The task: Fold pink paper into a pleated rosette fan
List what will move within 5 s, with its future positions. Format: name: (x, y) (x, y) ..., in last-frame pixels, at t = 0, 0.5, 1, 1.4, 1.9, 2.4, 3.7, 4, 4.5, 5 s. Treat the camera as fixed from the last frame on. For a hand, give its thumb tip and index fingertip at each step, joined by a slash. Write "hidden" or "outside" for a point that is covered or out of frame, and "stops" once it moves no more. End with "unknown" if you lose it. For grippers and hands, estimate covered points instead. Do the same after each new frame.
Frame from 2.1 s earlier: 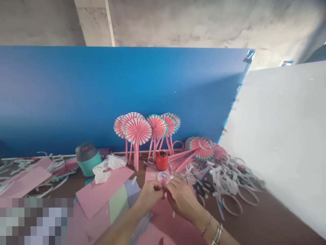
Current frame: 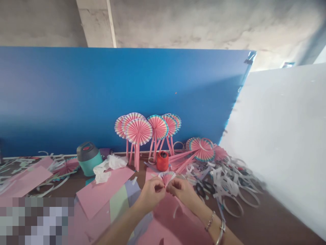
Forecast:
pink pleated paper rosette with striped edge: (166, 179) (166, 178) (167, 178) (166, 178) (167, 177) (166, 178) (164, 172) (160, 179) (166, 186) (168, 184)
left hand: (162, 191)/(162, 194) (161, 190)/(163, 194) (162, 189)/(163, 193) (163, 188)/(165, 193) (163, 188)/(165, 192) (163, 189)/(165, 194) (160, 180)/(162, 184) (162, 180)/(164, 181) (165, 180)/(167, 184) (166, 180)/(169, 177)
right hand: (167, 188)/(169, 192) (168, 188)/(168, 192) (168, 188)/(169, 193) (168, 188)/(171, 193) (169, 188)/(171, 193) (169, 188)/(172, 193) (199, 162)/(197, 167) (186, 174)/(184, 165) (170, 188)/(166, 187) (174, 193)/(168, 186)

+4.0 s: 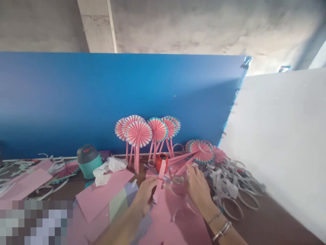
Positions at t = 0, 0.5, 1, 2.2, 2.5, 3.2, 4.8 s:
pink pleated paper rosette with striped edge: (160, 181) (165, 189) (167, 186) (160, 189) (160, 191) (158, 185) (159, 183)
left hand: (162, 182)/(164, 183) (164, 182)/(167, 186) (165, 182)/(169, 179) (161, 187)/(162, 183) (160, 189)/(163, 184) (158, 182)/(158, 179) (159, 179)/(158, 178)
right hand: (185, 176)/(184, 167) (170, 190)/(165, 189) (174, 195)/(168, 188) (175, 181)/(171, 179) (175, 181)/(172, 181) (174, 182)/(173, 185) (172, 188)/(170, 188)

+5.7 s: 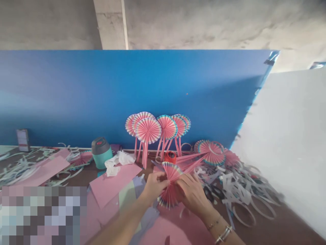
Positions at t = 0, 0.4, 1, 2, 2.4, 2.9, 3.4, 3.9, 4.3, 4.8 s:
pink pleated paper rosette with striped edge: (170, 184) (162, 174) (168, 179) (176, 176) (175, 177) (175, 177) (178, 173) stops
left hand: (173, 182)/(171, 180) (163, 171)/(162, 168) (168, 176)/(165, 171) (164, 170)/(161, 173) (162, 169)/(162, 173) (159, 169)/(158, 174) (168, 183)/(172, 180) (169, 184)/(170, 181) (167, 184)/(169, 181) (172, 188)/(172, 183)
right hand: (177, 183)/(177, 187) (187, 176)/(186, 177) (181, 177)/(181, 184) (187, 174)/(183, 173) (183, 177)/(182, 173) (183, 177)/(186, 173) (185, 175)/(190, 172) (188, 174)/(190, 170) (189, 173)/(189, 168) (190, 173)/(189, 169)

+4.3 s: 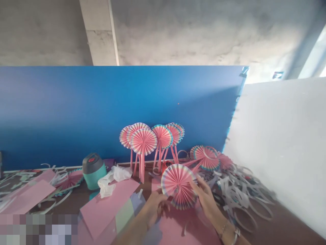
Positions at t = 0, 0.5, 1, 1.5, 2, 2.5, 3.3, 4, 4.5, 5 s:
pink pleated paper rosette with striped edge: (179, 186) (179, 186) (179, 189) (179, 188) (171, 196) outside (110, 240) (121, 221) (117, 218) (125, 216)
left hand: (168, 198)/(169, 194) (173, 202)/(173, 196) (167, 202)/(162, 198) (166, 193)/(158, 194) (153, 203)/(146, 198) outside/(80, 244) outside/(84, 235) (2, 117)/(22, 125) outside unknown
right hand: (189, 183)/(188, 177) (190, 183)/(188, 178) (190, 183)/(189, 183) (190, 185)/(189, 184) (184, 192)/(185, 192) (137, 240)/(149, 190) (139, 225)/(145, 200) (137, 220)/(140, 193) (120, 237)/(114, 220) (128, 232)/(127, 219)

